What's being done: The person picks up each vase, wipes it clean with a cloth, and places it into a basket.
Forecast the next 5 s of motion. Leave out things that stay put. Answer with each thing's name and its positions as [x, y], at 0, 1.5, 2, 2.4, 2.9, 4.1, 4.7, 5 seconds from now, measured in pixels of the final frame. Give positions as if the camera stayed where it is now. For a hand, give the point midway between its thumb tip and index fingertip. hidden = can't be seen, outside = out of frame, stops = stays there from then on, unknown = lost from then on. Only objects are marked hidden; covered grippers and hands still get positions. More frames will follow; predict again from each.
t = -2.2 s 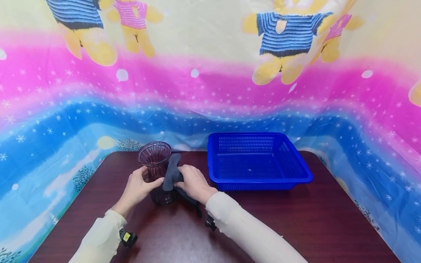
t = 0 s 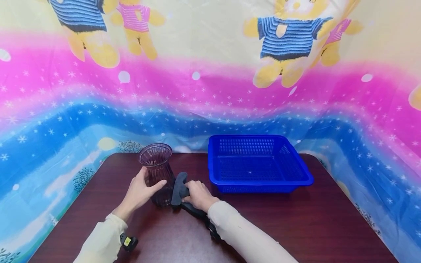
dark gray cloth: [180, 192] [180, 192] [180, 193] [180, 193] [180, 193] [177, 184] [174, 173] [174, 174]
right hand: [183, 197] [184, 198] [184, 197] [184, 197] [184, 197] [180, 189] [176, 177] [176, 178]

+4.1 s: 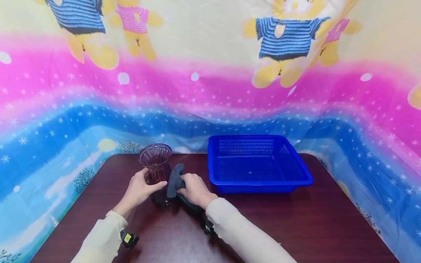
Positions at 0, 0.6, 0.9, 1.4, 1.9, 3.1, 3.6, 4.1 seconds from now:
dark gray cloth: [176, 184] [174, 174] [174, 175] [175, 178] [178, 186] [179, 192] [179, 188] [176, 180]
right hand: [179, 189] [175, 178] [175, 178] [177, 183] [180, 191] [184, 198] [181, 193] [178, 185]

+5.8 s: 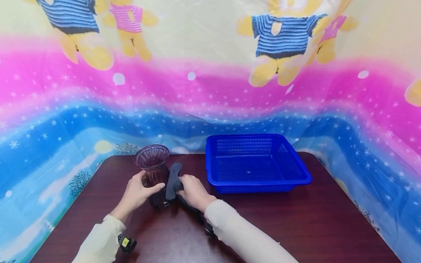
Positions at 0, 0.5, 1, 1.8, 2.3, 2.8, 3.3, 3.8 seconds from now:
dark gray cloth: [175, 185] [177, 189] [177, 192] [177, 192] [176, 187] [173, 181] [172, 176] [171, 176]
right hand: [178, 191] [180, 195] [182, 199] [182, 198] [178, 193] [176, 187] [173, 181] [173, 180]

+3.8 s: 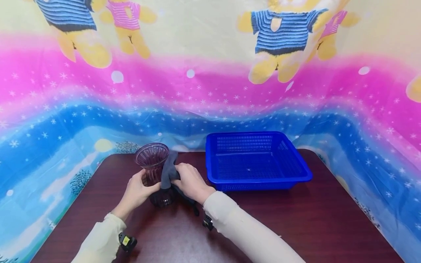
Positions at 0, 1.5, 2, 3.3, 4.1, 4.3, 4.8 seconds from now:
dark gray cloth: [171, 175] [177, 190] [177, 191] [173, 179] [171, 174] [172, 177] [175, 183]
right hand: [173, 178] [182, 197] [183, 198] [175, 184] [173, 179] [173, 180] [177, 189]

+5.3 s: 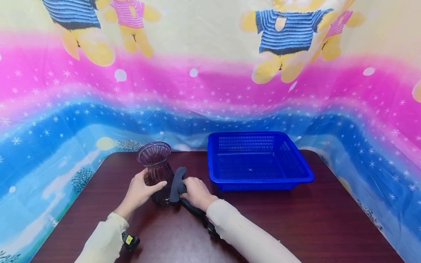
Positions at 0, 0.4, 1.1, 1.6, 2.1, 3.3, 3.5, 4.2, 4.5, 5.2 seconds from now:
dark gray cloth: [178, 188] [179, 190] [179, 190] [176, 182] [174, 175] [174, 177] [175, 179] [177, 183] [178, 186] [179, 190]
right hand: [181, 193] [183, 196] [183, 195] [179, 187] [176, 178] [177, 181] [178, 183] [180, 188] [182, 192] [185, 195]

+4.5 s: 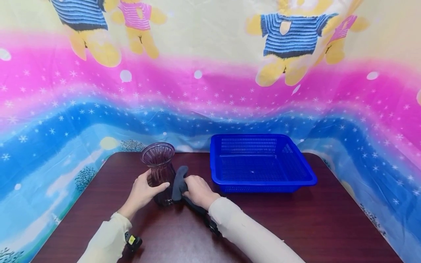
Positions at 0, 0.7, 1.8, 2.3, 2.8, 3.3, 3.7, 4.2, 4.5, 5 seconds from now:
dark gray cloth: [180, 187] [181, 190] [182, 191] [183, 192] [184, 193] [186, 194] [187, 196] [190, 198] [191, 200] [195, 203]
right hand: [185, 192] [187, 196] [188, 196] [188, 197] [189, 197] [191, 199] [192, 201] [195, 201] [197, 204] [203, 207]

